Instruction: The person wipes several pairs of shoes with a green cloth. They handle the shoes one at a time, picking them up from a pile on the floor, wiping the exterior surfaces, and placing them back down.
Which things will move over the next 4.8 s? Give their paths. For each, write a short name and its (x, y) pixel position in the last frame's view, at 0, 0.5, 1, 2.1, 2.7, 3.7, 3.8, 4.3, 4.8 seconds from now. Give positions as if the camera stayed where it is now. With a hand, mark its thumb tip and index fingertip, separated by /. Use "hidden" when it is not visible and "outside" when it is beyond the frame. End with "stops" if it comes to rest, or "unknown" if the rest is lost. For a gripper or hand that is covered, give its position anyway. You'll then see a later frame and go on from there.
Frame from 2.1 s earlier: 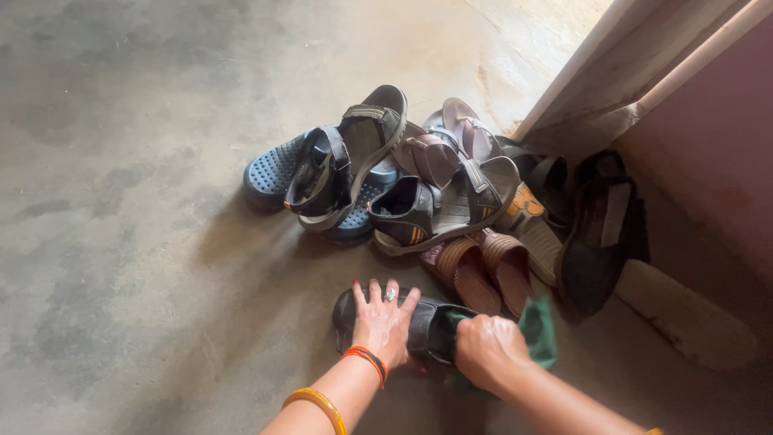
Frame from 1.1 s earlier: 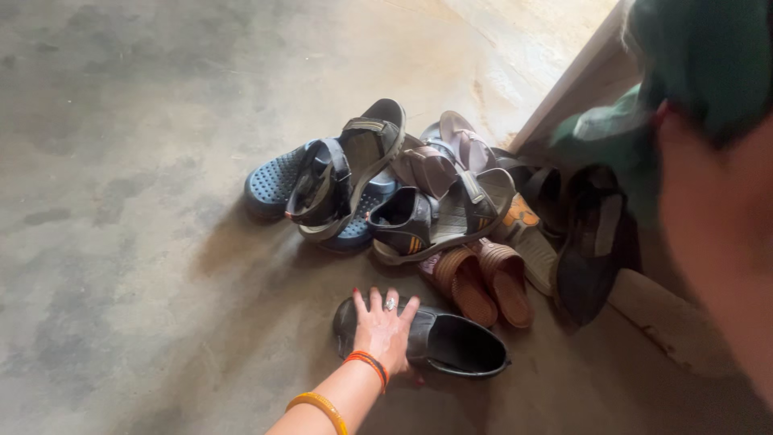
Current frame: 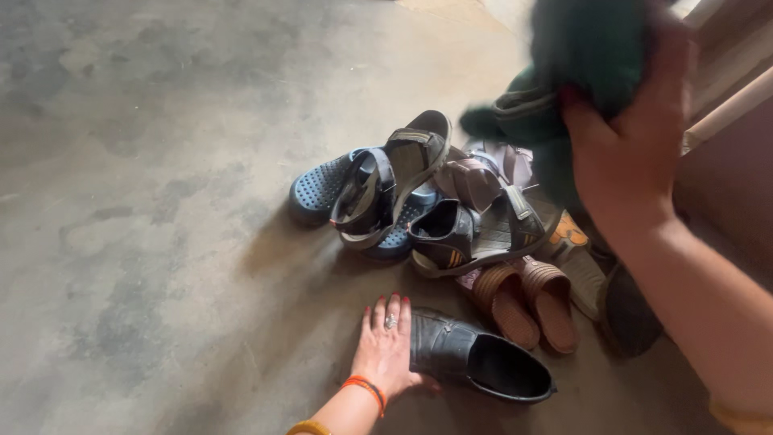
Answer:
green cloth: (574, 79) (495, 105) (585, 243) (595, 309) (518, 348) (420, 293) (427, 427) (424, 318) (477, 300)
black leather loafer: (459, 354) (456, 360) (449, 357) (451, 347) (428, 339) (453, 346) (461, 349) (467, 356) (448, 360)
left hand: (439, 392)/(400, 296) (424, 395)/(401, 298) (414, 396)/(398, 298) (409, 392)/(395, 296) (411, 379)/(392, 294) (390, 363)/(370, 279) (391, 366)/(369, 279) (389, 347)/(382, 318) (388, 369)/(392, 303)
right hand: (554, 131)/(585, 80) (513, 131)/(521, 82) (614, 225)/(601, 193) (626, 259)/(593, 234) (527, 303)/(491, 287) (468, 377)/(472, 360) (454, 408)/(453, 402) (395, 357)/(396, 337) (432, 309)/(427, 304)

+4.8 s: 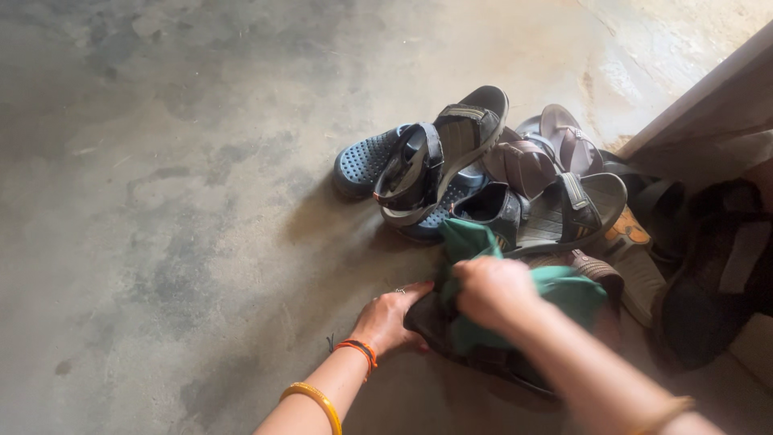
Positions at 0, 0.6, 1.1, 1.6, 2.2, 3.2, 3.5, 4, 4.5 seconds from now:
green cloth: (519, 288) (499, 331) (518, 179) (560, 265) (591, 344) (688, 302) outside outside (742, 319)
black leather loafer: (483, 344) (469, 350) (469, 350) (469, 350) (496, 331) (566, 339) (590, 335) (636, 328) (640, 322)
left hand: (421, 346)/(430, 282) (404, 354)/(404, 292) (522, 165)/(525, 155) (547, 319)/(536, 316) (498, 358)/(492, 352) (550, 257)/(556, 272) (619, 277)/(597, 282) (674, 267)/(650, 265) (666, 252)/(647, 251)
right hand: (470, 292)/(466, 286) (501, 314)/(477, 280) (516, 239)/(556, 106) (566, 292)/(572, 215) (627, 375)/(595, 330) (693, 302)/(689, 256) outside outside (720, 376)/(754, 328)

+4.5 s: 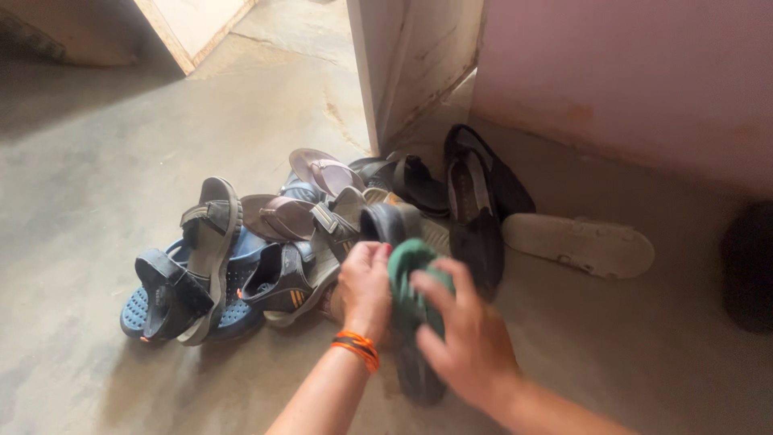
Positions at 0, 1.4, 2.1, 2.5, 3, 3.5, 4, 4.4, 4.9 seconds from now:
green cloth: (417, 280) (471, 275) (483, 304) (420, 277) (481, 262) (449, 241) (405, 295) (437, 250) (431, 272)
black leather loafer: (405, 308) (428, 280) (448, 313) (441, 323) (453, 320) (441, 318) (425, 323) (444, 316) (436, 313)
left hand: (380, 246)/(379, 249) (452, 322)/(454, 316) (428, 327)/(413, 282) (431, 331)/(417, 298) (477, 351)/(421, 282) (406, 348)/(392, 260) (390, 317)/(397, 266) (398, 344)/(395, 270) (397, 338)/(396, 265)
right hand: (432, 333)/(421, 285) (486, 294)/(471, 261) (509, 317)/(489, 292) (449, 295)/(426, 268) (501, 276)/(486, 250) (479, 268)/(451, 246) (433, 314)/(418, 301) (442, 274)/(434, 259) (421, 301)/(418, 292)

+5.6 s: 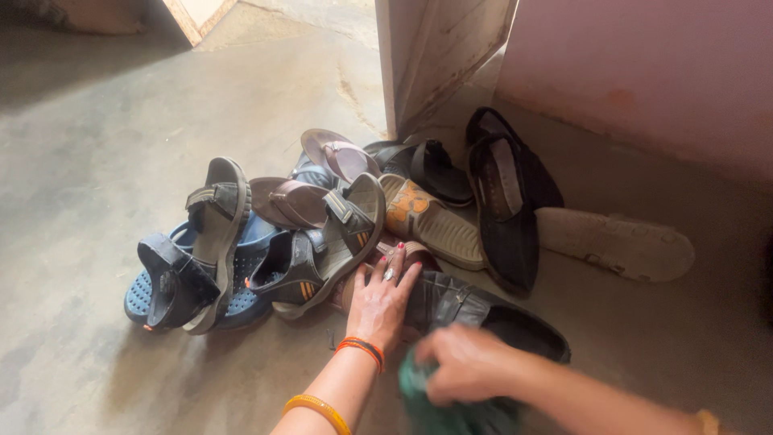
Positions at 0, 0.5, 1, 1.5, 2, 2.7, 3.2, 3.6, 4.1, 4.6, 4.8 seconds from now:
green cloth: (441, 399) (434, 292) (434, 276) (447, 321) (428, 356) (475, 295) (541, 342) (545, 344) (528, 343) (540, 369) (556, 352)
black leather loafer: (473, 318) (487, 321) (430, 313) (442, 318) (455, 324) (481, 324) stops
left hand: (410, 329)/(416, 262) (397, 317)/(411, 260) (398, 338)/(407, 260) (395, 342)/(413, 268) (407, 322)/(417, 267) (472, 361)/(459, 305) (483, 375)/(463, 282) (472, 379)/(461, 282) (475, 323)/(466, 276) (475, 372)/(463, 280) (480, 377)/(464, 275)
right hand: (449, 391)/(431, 369) (436, 340)/(418, 305) (429, 312)/(411, 271) (431, 321)/(423, 304) (442, 348)/(423, 322) (509, 314)/(485, 277) (561, 337)/(541, 305) (513, 356)/(512, 350) (519, 323)/(514, 324) (539, 347)/(528, 336) (536, 346)/(536, 337)

